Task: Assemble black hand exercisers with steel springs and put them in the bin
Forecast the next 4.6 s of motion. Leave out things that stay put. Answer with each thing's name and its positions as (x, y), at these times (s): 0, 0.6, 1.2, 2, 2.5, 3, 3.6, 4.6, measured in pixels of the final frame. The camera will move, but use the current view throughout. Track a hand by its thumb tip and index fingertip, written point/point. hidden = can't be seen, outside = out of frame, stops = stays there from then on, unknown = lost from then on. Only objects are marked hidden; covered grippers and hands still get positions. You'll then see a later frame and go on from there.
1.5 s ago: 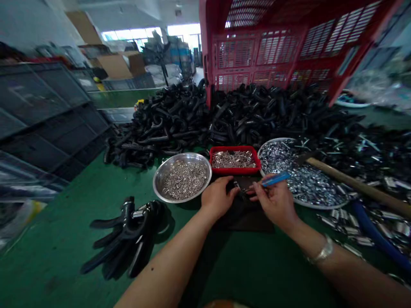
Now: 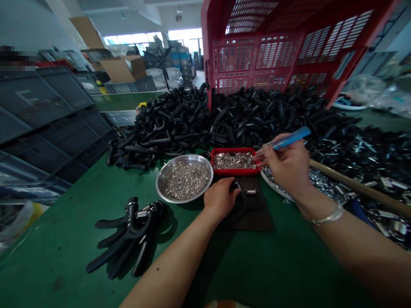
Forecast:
blue-handled pick tool: (284, 143) (251, 149) stops
left hand: (239, 190)/(234, 178) (197, 184)/(197, 183) (193, 175)/(194, 176) (237, 187)/(237, 186) (236, 189)/(235, 188) (245, 180)/(238, 185) (233, 186)/(233, 186) (242, 195)/(249, 177)
right hand: (261, 152)/(260, 144) (210, 159)/(209, 154) (203, 172)/(202, 173) (261, 190)/(257, 191) (263, 193)/(259, 194) (244, 185)/(243, 183) (248, 197)/(245, 197) (257, 212)/(250, 201)

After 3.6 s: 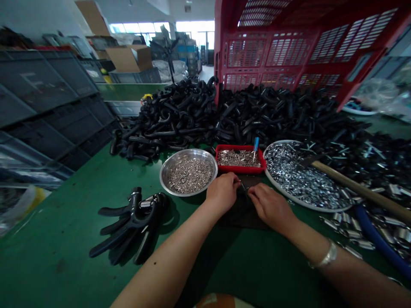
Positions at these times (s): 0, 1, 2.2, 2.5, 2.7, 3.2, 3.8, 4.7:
black hand exerciser with spring: (243, 199) (249, 201) (254, 199) (254, 198) (254, 199) (253, 199) (253, 199) (241, 199)
wooden-handled hammer: (356, 187) (356, 187) (356, 187) (363, 189) (373, 192) (344, 202) (320, 210) hidden
left hand: (238, 183)/(238, 183) (246, 192)/(254, 174) (244, 196)/(255, 184) (254, 211)/(256, 199) (249, 215)/(253, 196) (247, 214)/(253, 196) (246, 213)/(253, 196) (247, 214)/(236, 186)
right hand: (252, 195)/(249, 194) (261, 210)/(254, 199) (319, 191)/(321, 179) (402, 176)/(409, 190) (383, 210)/(384, 198) (370, 247)/(368, 212) (354, 244)/(336, 214) unknown

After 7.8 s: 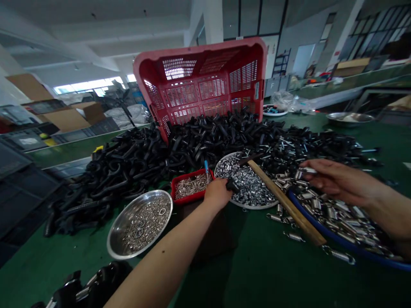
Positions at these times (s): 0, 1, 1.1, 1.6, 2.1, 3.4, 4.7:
black exerciser handle with slotted head: (231, 186) (205, 228) (203, 232) (203, 238) (205, 237) (196, 238) (202, 238)
steel spring: (304, 172) (228, 220) (229, 211) (213, 218) (209, 203) (197, 213) (201, 211)
left hand: (229, 191)/(228, 189) (219, 222)/(216, 218) (216, 222)/(213, 220) (209, 217)/(210, 221) (210, 219)/(211, 219) (194, 214)/(202, 218) (203, 215)/(207, 219)
right hand: (309, 163)/(301, 167) (226, 229)/(226, 217) (220, 223)/(224, 210) (210, 212)/(218, 213) (201, 207)/(208, 199) (254, 203)/(250, 205) (208, 220)/(206, 218)

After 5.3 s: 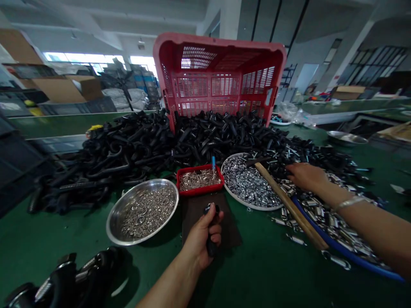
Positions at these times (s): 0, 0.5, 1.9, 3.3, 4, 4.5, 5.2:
wooden-handled hammer: (285, 199) (285, 199) (285, 199) (285, 199) (279, 190) (285, 187) (278, 207)
black exerciser handle with slotted head: (211, 231) (207, 232) (202, 221) (213, 219) (209, 215) stops
steel spring: (212, 205) (212, 205) (198, 197) (219, 210) (225, 211) stops
adjusting screw with black knob: hidden (217, 211) (215, 204) (219, 224) (217, 221) stops
left hand: (213, 206)/(216, 211) (207, 205)/(215, 215) (211, 203)/(209, 209) (224, 234)/(211, 214) (207, 180)/(206, 177) (203, 179)/(206, 179) (215, 199)/(217, 201)
right hand: (284, 172)/(289, 174) (227, 216)/(222, 206) (218, 201)/(222, 214) (223, 213)/(217, 208) (280, 199)/(279, 189) (281, 187)/(277, 185) (271, 213)/(267, 198)

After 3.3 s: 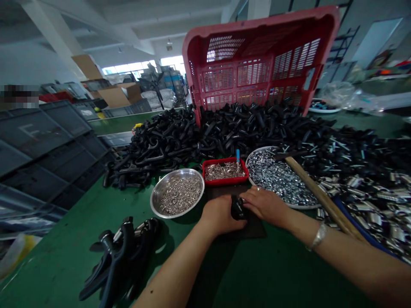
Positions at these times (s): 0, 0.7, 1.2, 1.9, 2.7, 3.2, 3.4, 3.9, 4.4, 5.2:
wooden-handled hammer: (319, 192) (315, 187) (324, 183) (311, 203) (307, 207) (308, 207) (304, 209) (297, 218) (316, 197) (297, 169)
black exerciser handle with slotted head: (236, 209) (232, 205) (232, 205) (232, 205) (232, 205) (238, 207) (237, 208) (235, 204) (232, 202) (244, 205)
steel spring: (243, 201) (249, 203) (249, 203) (249, 203) (249, 203) (249, 203) (249, 203) (247, 203) (243, 200) (256, 188)
left hand: (246, 223)/(234, 203) (231, 171)/(230, 169) (227, 170)/(229, 170) (239, 189)/(241, 191) (241, 191)/(242, 188) (242, 195)/(243, 192) (242, 196)/(239, 186) (243, 219)/(231, 198) (242, 216)/(228, 196) (190, 158)/(185, 154)
right hand: (246, 203)/(240, 198) (316, 197)/(316, 188) (318, 184)/(313, 182) (302, 210)/(298, 195) (299, 214)/(294, 198) (306, 223)/(298, 198) (312, 239)/(303, 208) (315, 246)/(301, 217) (321, 216)/(313, 191) (247, 186)/(250, 193)

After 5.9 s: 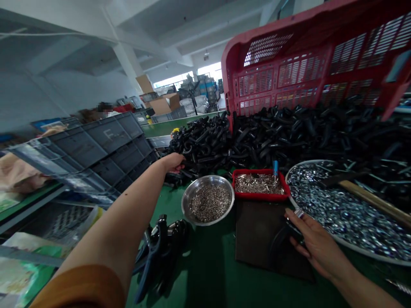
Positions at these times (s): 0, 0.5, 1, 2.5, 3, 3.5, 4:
black exerciser handle with slotted head: (285, 233) (285, 232) (299, 232) (282, 245) (281, 243) (278, 236) (275, 233)
steel spring: (299, 213) (298, 212) (305, 212) (284, 229) (285, 221) (281, 220) (283, 227)
black forked exerciser handle: hidden hidden (244, 177) (266, 226) (270, 217) stops
right hand: (283, 212)/(283, 215) (285, 211)/(284, 217) (294, 210)/(290, 213) (275, 236)/(276, 241) (274, 222)/(272, 226) (278, 216)/(272, 225) (267, 185)/(265, 184)

